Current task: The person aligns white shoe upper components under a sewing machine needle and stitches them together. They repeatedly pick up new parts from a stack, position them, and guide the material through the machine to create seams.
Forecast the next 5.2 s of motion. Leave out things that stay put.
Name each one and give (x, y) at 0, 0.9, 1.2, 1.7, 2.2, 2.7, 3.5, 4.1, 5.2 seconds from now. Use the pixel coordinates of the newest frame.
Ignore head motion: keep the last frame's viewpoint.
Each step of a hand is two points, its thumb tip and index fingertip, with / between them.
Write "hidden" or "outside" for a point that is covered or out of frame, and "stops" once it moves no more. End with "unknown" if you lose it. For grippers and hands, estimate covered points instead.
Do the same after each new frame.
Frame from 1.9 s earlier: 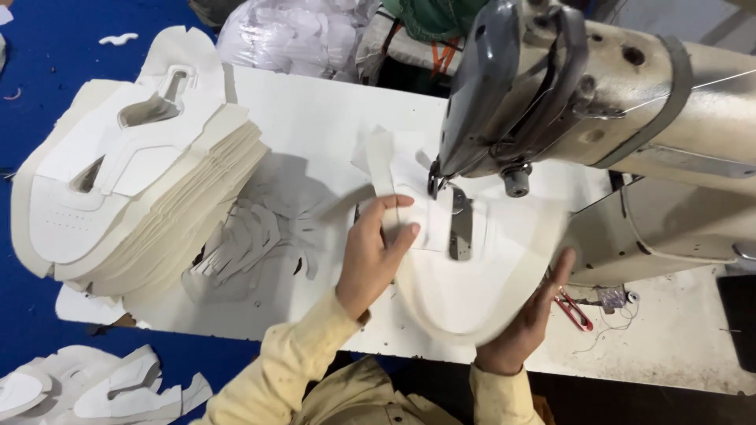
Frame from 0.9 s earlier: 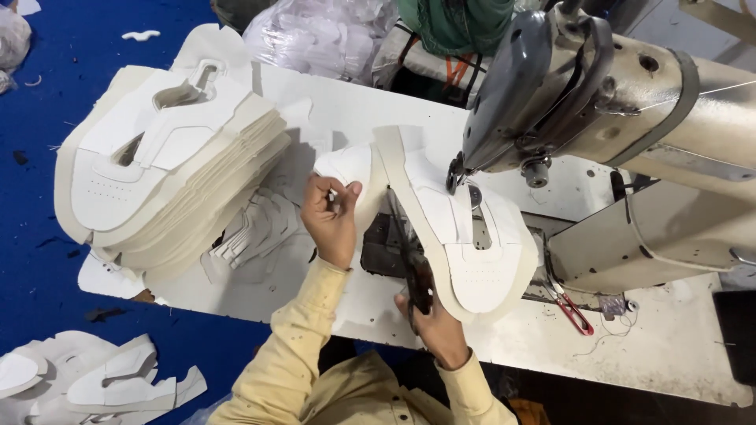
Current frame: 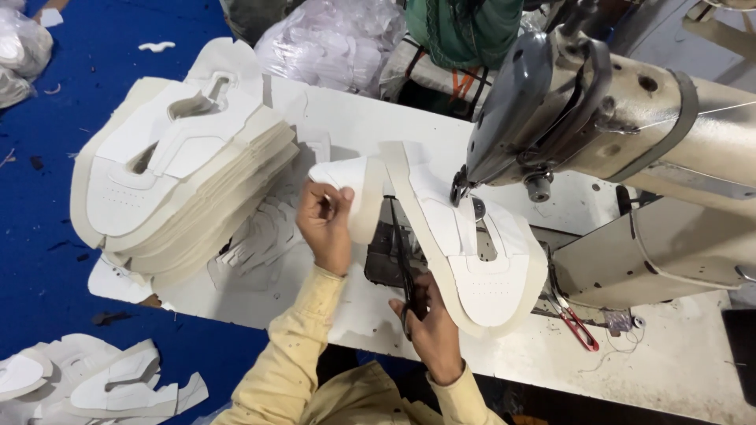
white shoe upper: (475, 242) (482, 237) (473, 236) (481, 231) (476, 229) (474, 224) (472, 215) (433, 202) (440, 205)
black scissors: (406, 274) (441, 291) stops
left hand: (352, 191)/(337, 204) (432, 194)/(423, 160) (445, 215)/(431, 181) (448, 206)/(434, 176) (450, 223)/(436, 194) (449, 225)/(443, 203) (447, 206)/(439, 173) (443, 235)/(424, 201) (400, 233)/(409, 221)
right hand: (392, 303)/(414, 287) (485, 294)/(509, 270) (482, 286)/(506, 262) (496, 274)/(518, 244) (494, 269)/(513, 240) (490, 270)/(508, 242) (498, 243)/(514, 213) (674, 285)/(727, 273) (670, 278)/(721, 264)

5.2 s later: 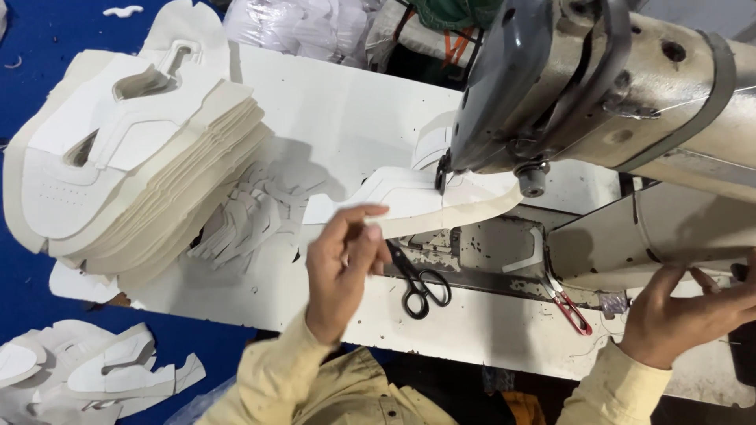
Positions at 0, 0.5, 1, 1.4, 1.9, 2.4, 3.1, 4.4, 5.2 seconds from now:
white shoe upper: (419, 198) (426, 224) (437, 229) (434, 212) (444, 199) (447, 194) (442, 191) (423, 187) (399, 189)
white shoe upper: (116, 139) (116, 139) (116, 139) (116, 139) (116, 139) (116, 139) (116, 139) (121, 150) (225, 215)
left hand: (373, 232)/(386, 216) (398, 215)/(394, 191) (429, 254)/(424, 224) (431, 231)/(426, 204) (438, 207)/(430, 182) (427, 235)/(413, 196) (424, 203)/(421, 175) (207, 203)/(161, 177) (185, 293)/(154, 248)
right hand: (684, 274)/(749, 263) (674, 286)/(748, 262) (466, 265)/(460, 253) (466, 243)/(461, 235) (471, 221)/(465, 214) (449, 228)/(439, 227) (450, 205)/(469, 177) (507, 185)/(488, 172) (410, 327)/(391, 316)

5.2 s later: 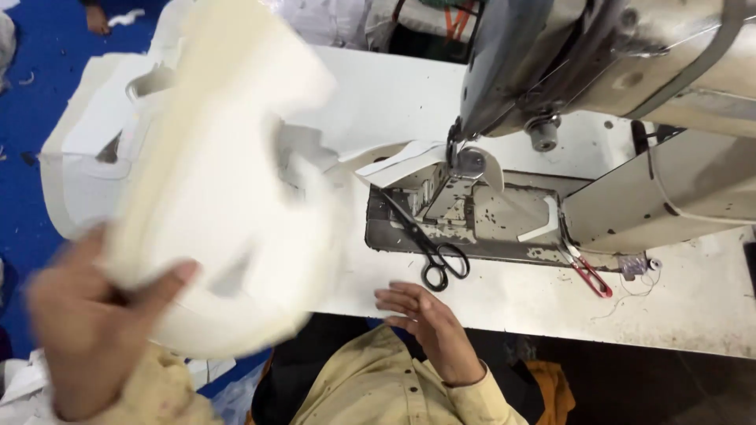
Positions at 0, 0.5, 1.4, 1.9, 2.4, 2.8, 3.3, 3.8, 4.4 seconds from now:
white shoe upper: (224, 189) (443, 256) (414, 239) (423, 243) (425, 246) (424, 245) (423, 247) (422, 239) (416, 248)
small angled white trim strip: hidden hidden (261, 231) (385, 247) (403, 255) (404, 254) (405, 252) (414, 240) (416, 249)
left hand: (193, 265)/(157, 224) (424, 297)/(425, 270) (283, 251)/(281, 239) (394, 270)/(390, 261) (405, 257)/(401, 251) (406, 255)/(403, 250) (406, 256)/(403, 248) (392, 256)/(371, 234) (398, 249)/(396, 241)
right hand: (418, 290)/(398, 282) (454, 309)/(479, 273) (409, 264)/(411, 241) (416, 268)/(418, 245) (417, 266)/(418, 244) (412, 271)/(417, 242) (407, 279)/(418, 241) (414, 288)/(426, 244) (410, 296)/(428, 256)

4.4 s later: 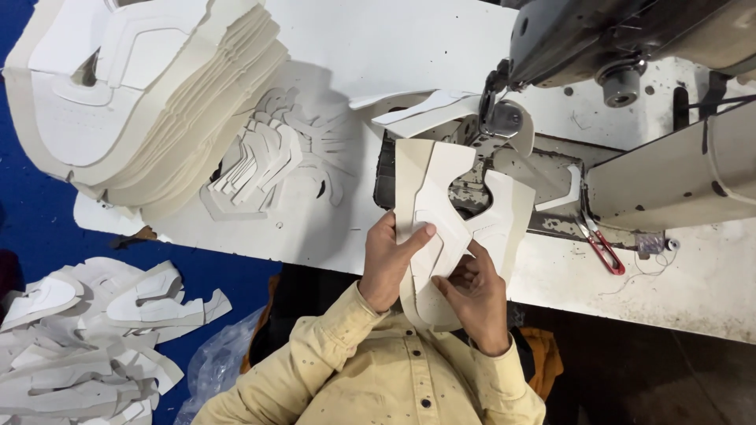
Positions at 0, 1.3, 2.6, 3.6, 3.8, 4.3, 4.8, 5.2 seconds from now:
white shoe upper: (455, 230) (461, 222) (436, 177) (438, 178) (442, 181) (454, 171) (511, 184) (518, 158)
small angled white trim strip: (449, 230) (450, 234) (448, 163) (462, 158) (466, 157) (467, 140) (470, 133) (478, 132)
left hand: (431, 229)/(429, 219) (472, 214)/(463, 197) (476, 134)/(481, 97) (477, 144)/(463, 114) (483, 135)/(469, 103) (481, 115)/(465, 83) (479, 112)/(471, 82) (466, 128)/(453, 97)
right hand: (435, 278)/(459, 238) (469, 249)/(458, 254) (473, 167)/(456, 171) (485, 154)/(470, 164) (492, 144)/(477, 162) (500, 247)/(496, 217) (501, 271)/(511, 239) (600, 222)/(619, 179)

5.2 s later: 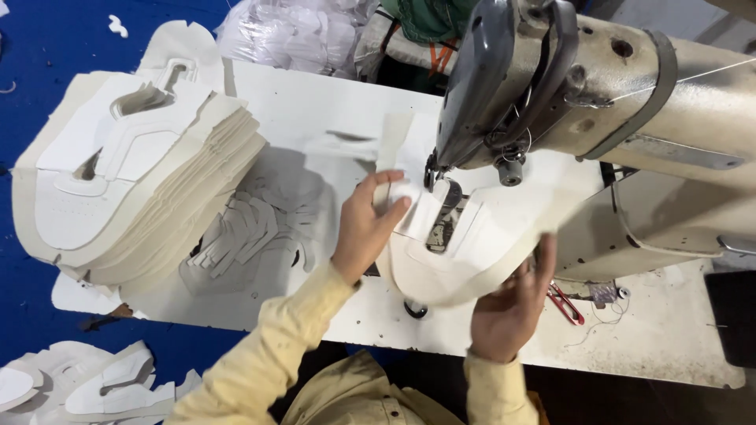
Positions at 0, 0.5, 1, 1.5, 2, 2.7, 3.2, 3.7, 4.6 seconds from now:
white shoe upper: (352, 144) (353, 142) (303, 112) (306, 101) hidden hidden hidden hidden hidden
white shoe upper: (458, 224) (442, 246) (442, 246) (442, 246) (447, 236) (455, 223) (455, 219) (458, 213) (454, 208)
black scissors: (415, 307) (401, 328) (382, 282) (390, 284) (395, 283) (403, 282) stops
small angled white trim strip: (426, 203) (433, 216) (433, 216) (433, 216) (435, 203) (436, 197) (436, 195) (438, 193) (434, 179)
left hand: (410, 203)/(399, 179) (377, 148)/(378, 150) (343, 180)/(330, 179) (326, 131)/(309, 111) (433, 203)/(392, 153) (429, 203)/(418, 178) (429, 204)/(415, 175) (430, 207)/(413, 178) (428, 201)/(418, 167)
right hand: (525, 277)/(538, 240) (422, 313)/(426, 293) (381, 297)/(389, 308) (386, 301)/(396, 311) (506, 275)/(526, 239) (483, 264)/(515, 228) (483, 259)/(512, 224) (480, 260)/(511, 225) (480, 246)/(501, 211)

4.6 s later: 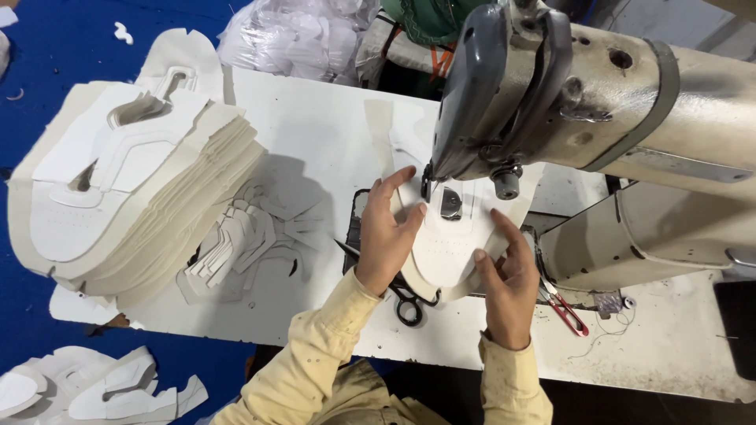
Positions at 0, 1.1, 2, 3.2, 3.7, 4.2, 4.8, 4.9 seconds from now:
white shoe upper: (449, 213) (396, 232) (413, 226) (425, 216) (430, 208) (430, 200) (434, 189) (442, 189)
small angled white trim strip: (428, 183) (385, 214) (391, 218) (417, 214) (420, 191) (417, 193) hidden hidden
left hand: (422, 205)/(411, 171) (455, 297)/(421, 227) (375, 229)/(367, 208) (423, 232)/(418, 206) (422, 205)/(418, 184) (408, 232)/(402, 206) (409, 186)/(411, 170) (405, 176)/(415, 164)
right hand: (476, 252)/(497, 216) (688, 264)/(746, 250) (665, 268)/(710, 246) (463, 237)/(455, 237) (457, 225)/(450, 229) (440, 224)/(463, 222) (441, 208)/(463, 184) (441, 210)/(464, 188)

